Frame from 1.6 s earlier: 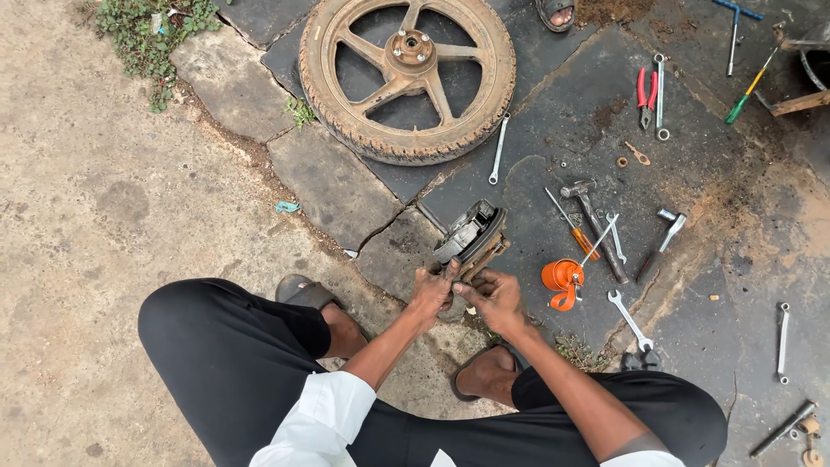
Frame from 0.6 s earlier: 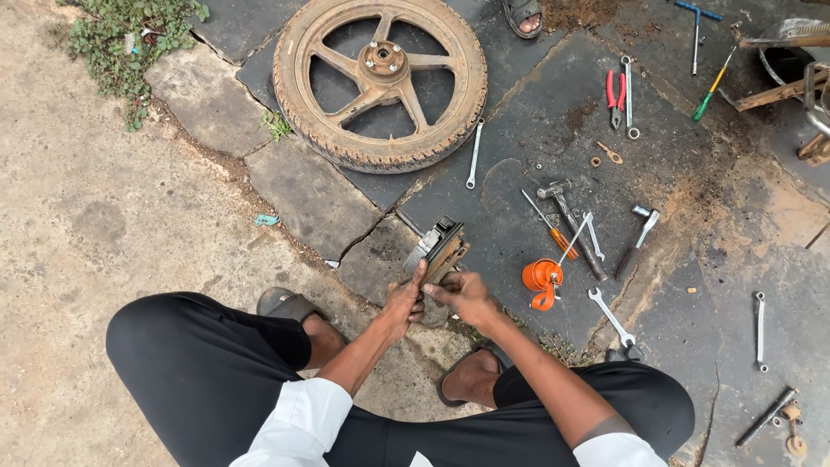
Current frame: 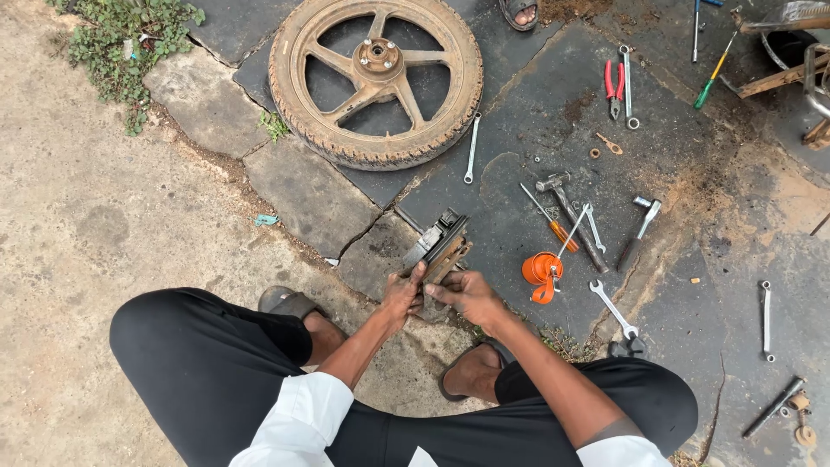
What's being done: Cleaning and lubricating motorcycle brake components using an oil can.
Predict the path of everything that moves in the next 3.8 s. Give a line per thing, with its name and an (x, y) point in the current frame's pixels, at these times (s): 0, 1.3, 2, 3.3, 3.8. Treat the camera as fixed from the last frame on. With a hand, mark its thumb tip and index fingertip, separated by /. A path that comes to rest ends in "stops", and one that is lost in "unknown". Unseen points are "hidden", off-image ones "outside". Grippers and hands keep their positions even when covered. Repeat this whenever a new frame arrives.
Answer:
brake panel with brake shoes: (438, 249) (577, 339) hidden (608, 320) (608, 320)
five-spoke motorcycle wheel: (376, 69) (376, 69) (376, 69) (383, 76) (392, 108)
left hand: (420, 269)/(413, 288) (497, 311)/(484, 316) (498, 332)/(479, 325) (402, 200)/(402, 148) (422, 233)/(406, 183)
right hand: (428, 294)/(431, 294) (603, 332)/(589, 341) (571, 328)/(586, 311) (504, 324)/(496, 286) (504, 308)/(493, 274)

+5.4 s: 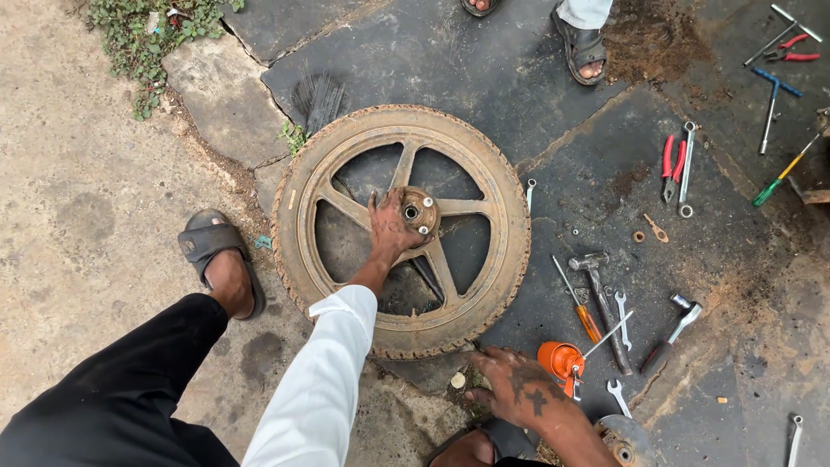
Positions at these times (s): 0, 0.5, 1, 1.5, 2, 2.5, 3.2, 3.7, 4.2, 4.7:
round sprocket carrier hub with studs: (414, 214) (524, 268) (486, 295) (442, 317) (440, 327) (429, 317) (430, 287) (412, 294) (418, 310) (424, 291)
left hand: (435, 238)/(402, 186) (496, 301)/(574, 221) (489, 325)/(480, 295) (418, 319)/(435, 307) (414, 341)/(437, 329) (378, 299)/(409, 275) (427, 285)/(383, 239) (375, 244)/(420, 248) (411, 268)/(429, 273) (414, 263)/(427, 252)
right hand: (469, 397)/(467, 351) (522, 263)/(543, 215) (543, 286)/(498, 252) (448, 361)/(499, 262) (424, 357)/(465, 258) (446, 316)/(456, 285) (449, 295)/(456, 288) (447, 341)/(449, 319) (433, 315)/(422, 299) (420, 315)/(426, 284)

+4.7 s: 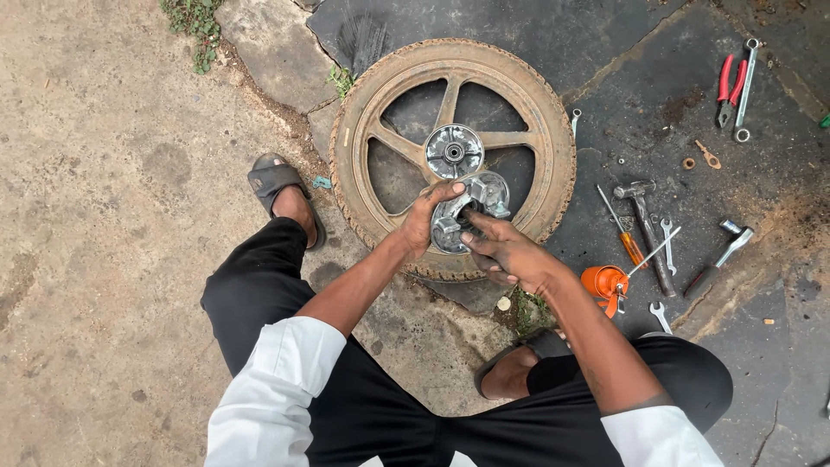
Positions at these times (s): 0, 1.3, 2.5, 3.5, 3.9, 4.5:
round sprocket carrier hub with studs: (469, 213) (480, 242) (485, 226) (487, 214) (509, 237) (489, 222)
left hand: (458, 191)/(469, 187) (473, 167)/(490, 168) (442, 188)/(467, 193) (445, 177)/(478, 191) (496, 214)/(472, 203) (454, 191)/(477, 200)
right hand: (463, 246)/(468, 218) (521, 318)/(472, 262) (489, 271)/(502, 225) (558, 206)/(514, 216) (552, 221)/(506, 216) (510, 278)/(511, 248)

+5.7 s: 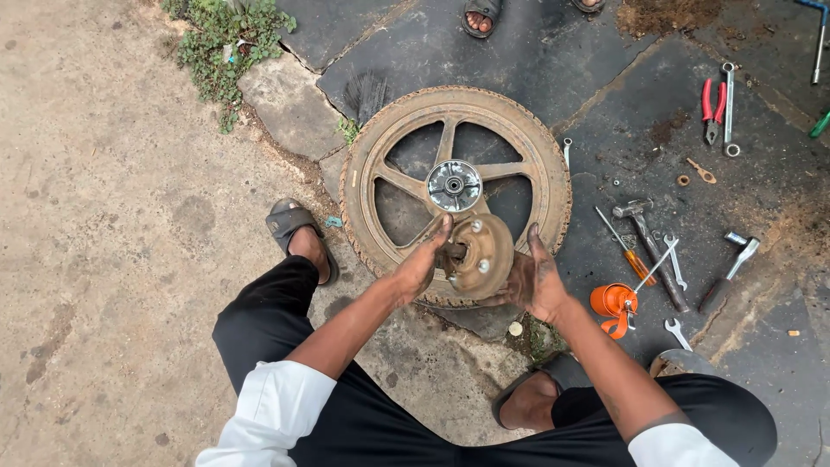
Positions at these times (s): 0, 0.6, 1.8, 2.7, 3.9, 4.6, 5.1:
round sprocket carrier hub with studs: (477, 256) (474, 238) (464, 233) (466, 260) (442, 219) (428, 228) (432, 230)
orange oil can: (613, 301) (613, 301) (613, 301) (613, 304) (558, 263) (492, 319) hidden
left hand: (448, 222)/(463, 226) (438, 208)/(458, 215) (463, 218)/(455, 223) (467, 237)/(459, 251) (389, 195)/(438, 191) (396, 199)/(431, 204) (430, 222)/(422, 220)
right hand: (538, 228)/(494, 245) (570, 224)/(527, 232) (587, 253)/(607, 253) (614, 307)/(632, 330) (613, 253)/(602, 273) (545, 298)/(543, 326) unknown

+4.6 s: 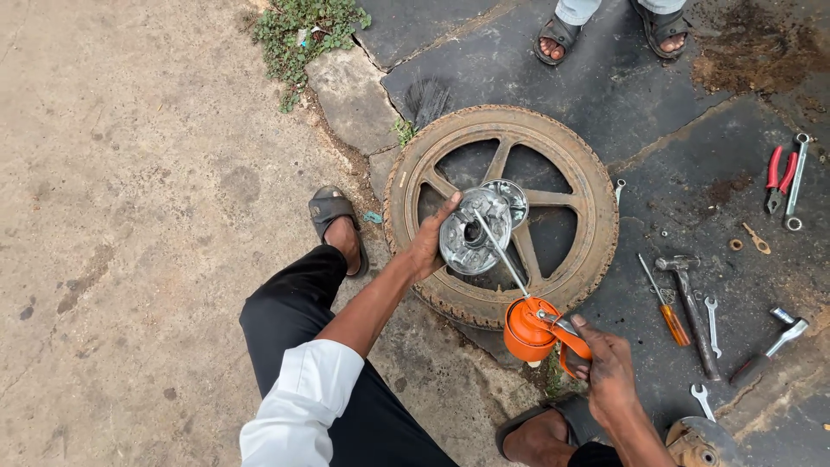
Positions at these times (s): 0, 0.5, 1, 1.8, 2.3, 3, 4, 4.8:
orange oil can: (532, 328) hidden hidden (523, 342) (521, 343) (521, 344) (506, 355) (504, 360)
left hand: (453, 196)/(480, 209) (479, 225)/(464, 224) (459, 206)/(477, 210) (448, 196)/(470, 206) (449, 198)/(471, 210) (446, 198)/(468, 213) (453, 202)/(458, 224) (449, 198)/(463, 218)

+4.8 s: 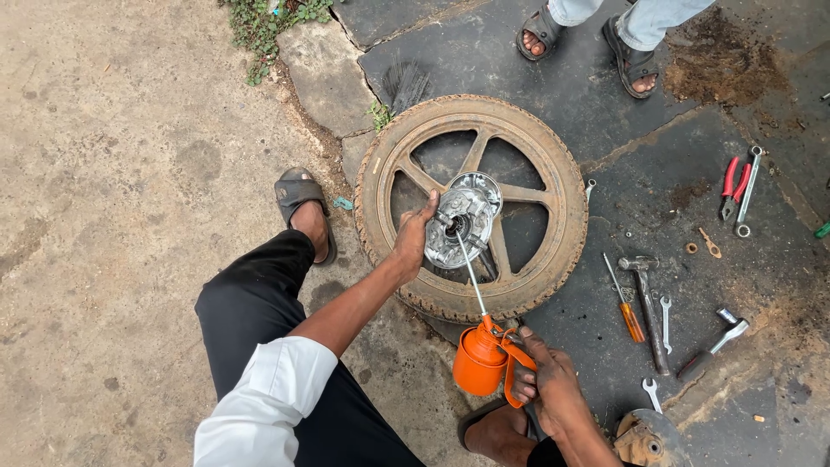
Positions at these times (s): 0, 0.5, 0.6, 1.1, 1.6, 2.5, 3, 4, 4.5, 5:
round sprocket carrier hub with studs: (458, 227) (458, 229) (458, 227) (457, 230) (465, 237) (461, 242) (465, 247) (496, 287) (507, 288) (498, 281)
orange oil can: (481, 359) (492, 363) (494, 360) (490, 363) (497, 359) (575, 294) (568, 339) (575, 323) stops
left hand: (432, 193)/(444, 213) (434, 198)/(432, 216) (436, 197)/(439, 219) (430, 195)/(450, 210) (426, 195)/(457, 210) (428, 201)/(459, 215) (435, 206)/(465, 220) (495, 244)/(494, 262) (478, 242)/(499, 268) (472, 231)/(497, 254)
right hand: (528, 332)/(519, 354) (535, 331)/(527, 357) (538, 332)/(527, 354) (537, 334)/(527, 356) (541, 333)/(534, 357) (627, 316)/(620, 312) (582, 341)/(586, 346) (471, 329)/(521, 240) (485, 330)/(530, 245) (489, 331)/(516, 248)

